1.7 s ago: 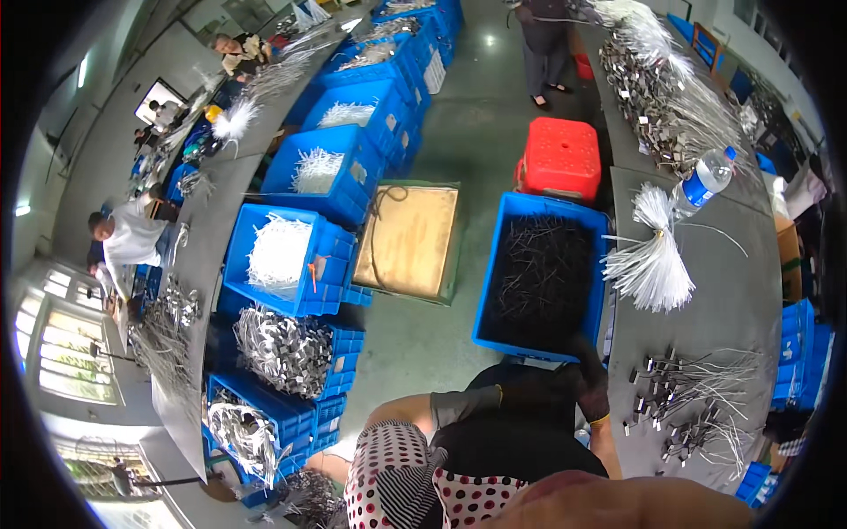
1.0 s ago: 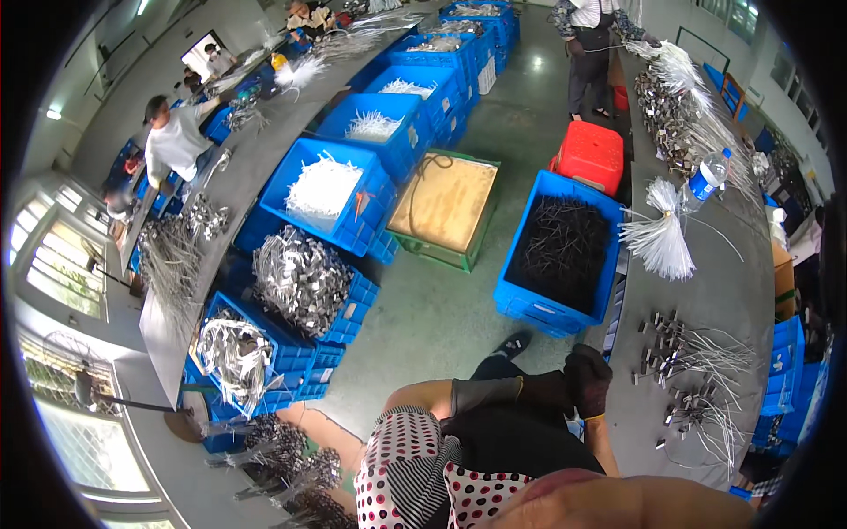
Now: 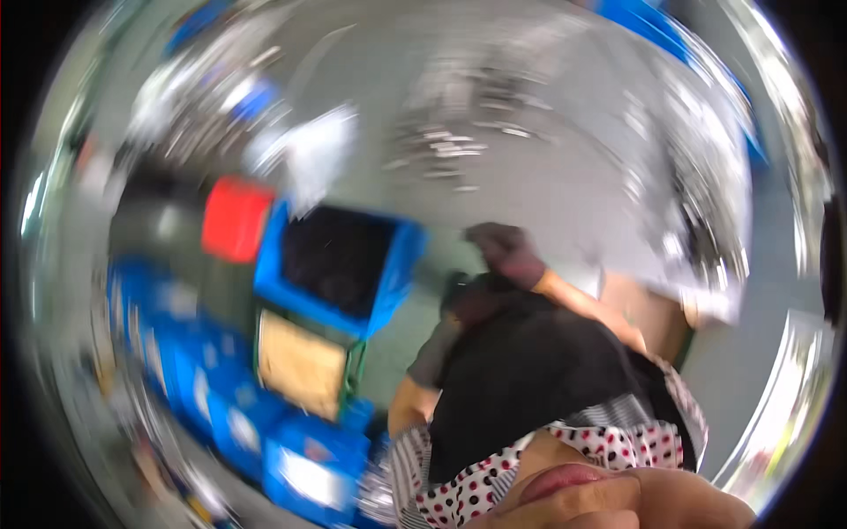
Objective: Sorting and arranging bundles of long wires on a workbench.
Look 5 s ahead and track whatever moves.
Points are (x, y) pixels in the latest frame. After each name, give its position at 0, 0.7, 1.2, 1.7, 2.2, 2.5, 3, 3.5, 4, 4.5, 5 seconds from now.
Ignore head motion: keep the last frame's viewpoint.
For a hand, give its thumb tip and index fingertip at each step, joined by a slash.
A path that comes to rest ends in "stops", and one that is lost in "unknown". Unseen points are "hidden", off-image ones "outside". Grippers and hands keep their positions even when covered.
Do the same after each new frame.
bundle of short black sleeves: (457, 288) (573, 282) (604, 234) (629, 213) (651, 210) (651, 187) (641, 178) (640, 207) (649, 203) (660, 193) (639, 182)
long wire with metal end: hidden hidden hidden (687, 172) (664, 248) (658, 279) (658, 282) (647, 234) (658, 209) (674, 166) (655, 147)
left hand: (526, 297)/(525, 290) (577, 303)/(579, 287) (611, 261)/(607, 258) (635, 235)/(633, 235) (659, 225)/(658, 227) (665, 200)/(662, 204) (655, 192)/(652, 192) (649, 225)/(646, 225) (652, 218)/(647, 218) (669, 209)/(664, 211) (642, 198)/(633, 200)
right hand: (489, 242)/(479, 236) (639, 241)/(638, 229) (690, 223)/(694, 213) (679, 236)/(682, 228) (627, 341)/(617, 341) (610, 375)/(600, 384) (624, 375)/(614, 385) (627, 325)/(617, 334) (660, 277)/(644, 278) (687, 202)/(661, 208) (682, 218)/(687, 223)

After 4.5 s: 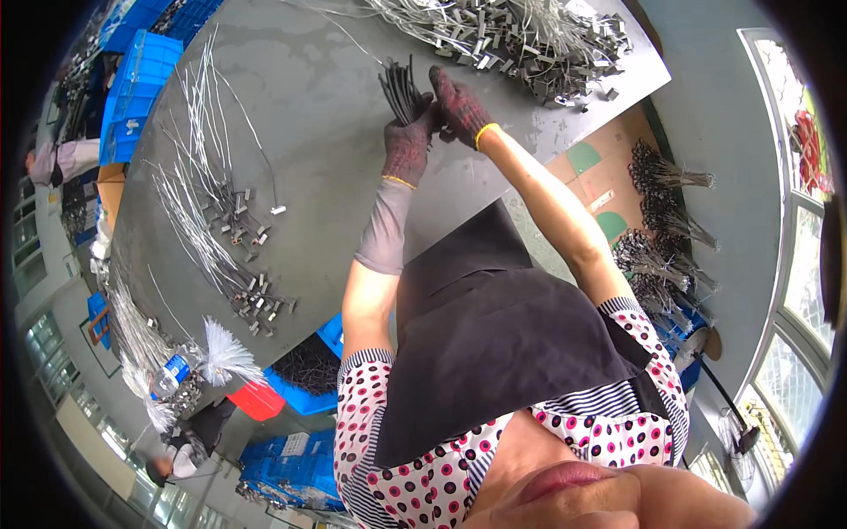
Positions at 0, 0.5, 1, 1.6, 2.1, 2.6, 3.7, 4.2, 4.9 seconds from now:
bundle of short black sleeves: (404, 99) (379, 112) (366, 135) (446, 125) (411, 134) (457, 138) (385, 102) (252, 163) (255, 163)
long wire with metal end: (377, 60) (345, 68) (340, 78) (340, 78) (340, 78) (340, 78) (307, 62) (237, 105) hidden
long wire with metal end: hidden hidden (420, 42) (462, 129) (529, 212) (500, 171) (337, 68) (241, 116) hidden
left hand: (430, 102)/(433, 101) (398, 123)/(397, 131) (394, 137)/(397, 140) (471, 123)/(476, 125) (438, 123)/(442, 123) (481, 152)/(485, 149) (403, 114)/(406, 121) (289, 169)/(279, 165) (274, 159)/(278, 163)
right hand: (435, 72)/(426, 105) (471, 65)/(485, 58) (476, 101)/(482, 90) (550, 234)/(545, 238) (590, 281)/(587, 290) (565, 233)/(563, 239) (427, 105)/(434, 93) (483, 76)/(486, 57) (472, 62)/(467, 53)

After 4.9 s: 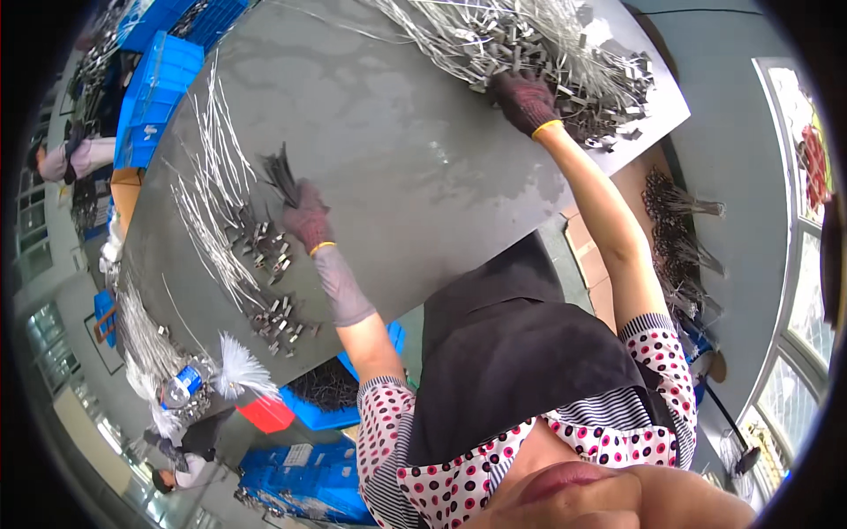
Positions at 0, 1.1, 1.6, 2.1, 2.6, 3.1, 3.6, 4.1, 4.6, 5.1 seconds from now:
bundle of short black sleeves: (285, 181) (445, 126) (471, 157) (454, 141) (438, 148) (505, 162) (478, 141) (497, 169) (433, 183) (439, 148)
long wire with metal end: hidden (541, 222) (489, 162) (410, 142) (380, 109) (369, 105) stops
long wire with metal end: hidden hidden hidden hidden (491, 70) (531, 210) (562, 237) (567, 254) (502, 205) (434, 147)
left hand: (305, 179)/(309, 182) (474, 121)/(479, 124) (501, 165)/(503, 163) (484, 164)/(482, 150) (456, 167)/(448, 176) (533, 171)/(536, 173) (508, 143)/(510, 140) (520, 182)/(525, 179) (466, 180)/(469, 169) (470, 155)/(468, 153)
right hand: (510, 96)/(505, 87) (590, 303)/(590, 311) (574, 242)/(573, 249) (484, 130)/(488, 124) (521, 147)/(528, 133) (582, 292)/(579, 291) (607, 319)/(606, 323) (611, 298)/(612, 303) (551, 245)/(543, 244) (544, 195)/(522, 195)

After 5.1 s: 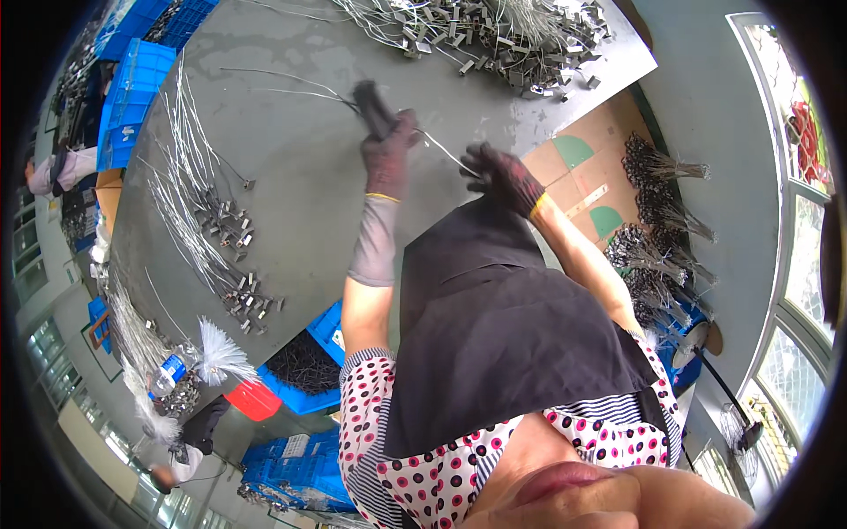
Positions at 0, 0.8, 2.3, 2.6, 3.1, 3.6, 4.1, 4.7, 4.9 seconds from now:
bundle of short black sleeves: (375, 112) (346, 121) (423, 106) (432, 104) (370, 109) (430, 95) (389, 90) (420, 109) (400, 104)
long wire with metal end: (371, 112) (278, 92) stops
long wire with metal end: hidden (404, 28) (418, 95) (353, 55) (322, 100) stops
long wire with metal end: hidden hidden hidden hidden hidden (452, 110) (502, 190) (347, 68) (323, 82)
left hand: (405, 115)/(405, 114) (364, 127)/(359, 133) (447, 112)/(451, 111) (464, 122)/(456, 118) (379, 123)/(377, 135) (454, 105)/(460, 109) (418, 86)/(424, 87) (447, 120)/(449, 120) (425, 112)/(427, 113)
right hand: (486, 145)/(467, 151) (459, 85)/(461, 73) (528, 190)/(526, 179) (462, 96)/(459, 95) (439, 66)/(449, 61) (527, 203)/(520, 202) (567, 272)/(568, 277) (470, 114)/(465, 117) (416, 93)/(426, 89)

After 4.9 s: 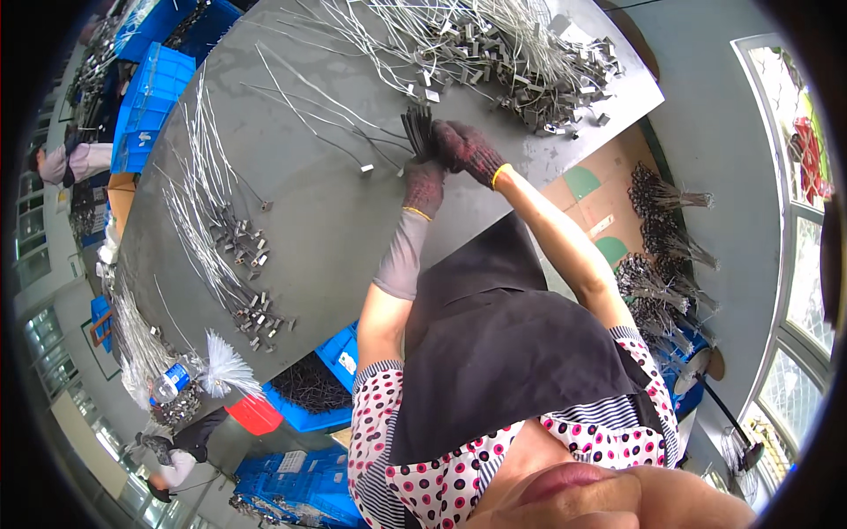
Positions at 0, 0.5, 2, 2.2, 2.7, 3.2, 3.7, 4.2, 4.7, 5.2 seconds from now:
bundle of short black sleeves: (420, 135) (403, 137) (426, 142) (422, 140) (389, 143) (370, 148) (458, 137) (395, 119) (434, 156) (403, 140)
long wire with metal end: hidden (419, 73) (407, 105) (366, 94) (351, 113) stops
long wire with metal end: hidden hidden hidden hidden (398, 50) (395, 64) (481, 152) (504, 204) (414, 135) (342, 103)
left hand: (444, 145)/(445, 145) (427, 146)/(431, 149) (457, 151)/(461, 149) (456, 145)/(462, 144) (410, 157)/(414, 167) (394, 155)/(394, 155) (481, 153)/(483, 153) (426, 113)/(431, 113) (460, 167)/(462, 166) (422, 153)/(426, 154)
right hand: (436, 127)/(445, 122) (486, 140)/(489, 136) (502, 182)/(496, 185) (458, 134)/(449, 138) (442, 90)/(449, 85) (436, 117)/(443, 112) (547, 245)/(542, 254) (573, 298)/(570, 303) (521, 210)/(515, 210) (417, 112)/(435, 98)

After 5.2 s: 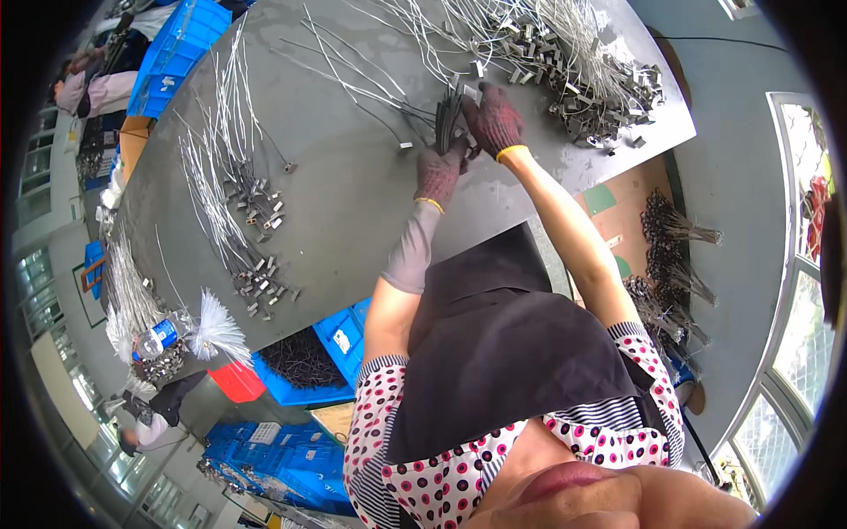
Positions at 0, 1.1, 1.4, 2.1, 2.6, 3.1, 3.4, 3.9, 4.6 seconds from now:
bundle of short black sleeves: (446, 126) (489, 159) (480, 138) (477, 91) (478, 108) (503, 149) (490, 130) (437, 128) (423, 115)
long wire with metal end: (390, 77) (406, 101) hidden hidden hidden hidden hidden hidden hidden
long wire with metal end: hidden (482, 81) (471, 82) (483, 78) (537, 152) (525, 165) (541, 207) (531, 226) (449, 121)
left hand: (463, 141)/(466, 144) (518, 174)/(520, 170) (505, 142)/(516, 142) (494, 105)/(501, 99) (490, 88)/(485, 93) (522, 164)/(527, 166) (515, 143)/(519, 147) (473, 133)/(476, 134) (462, 120)/(464, 129)
right hand: (465, 101)/(484, 90) (529, 158)/(533, 158) (530, 173)/(538, 148) (524, 156)/(526, 162) (574, 255)/(569, 255) (577, 277)/(569, 282) (591, 333)/(587, 334) (585, 313)/(583, 311) (538, 234)/(536, 210)

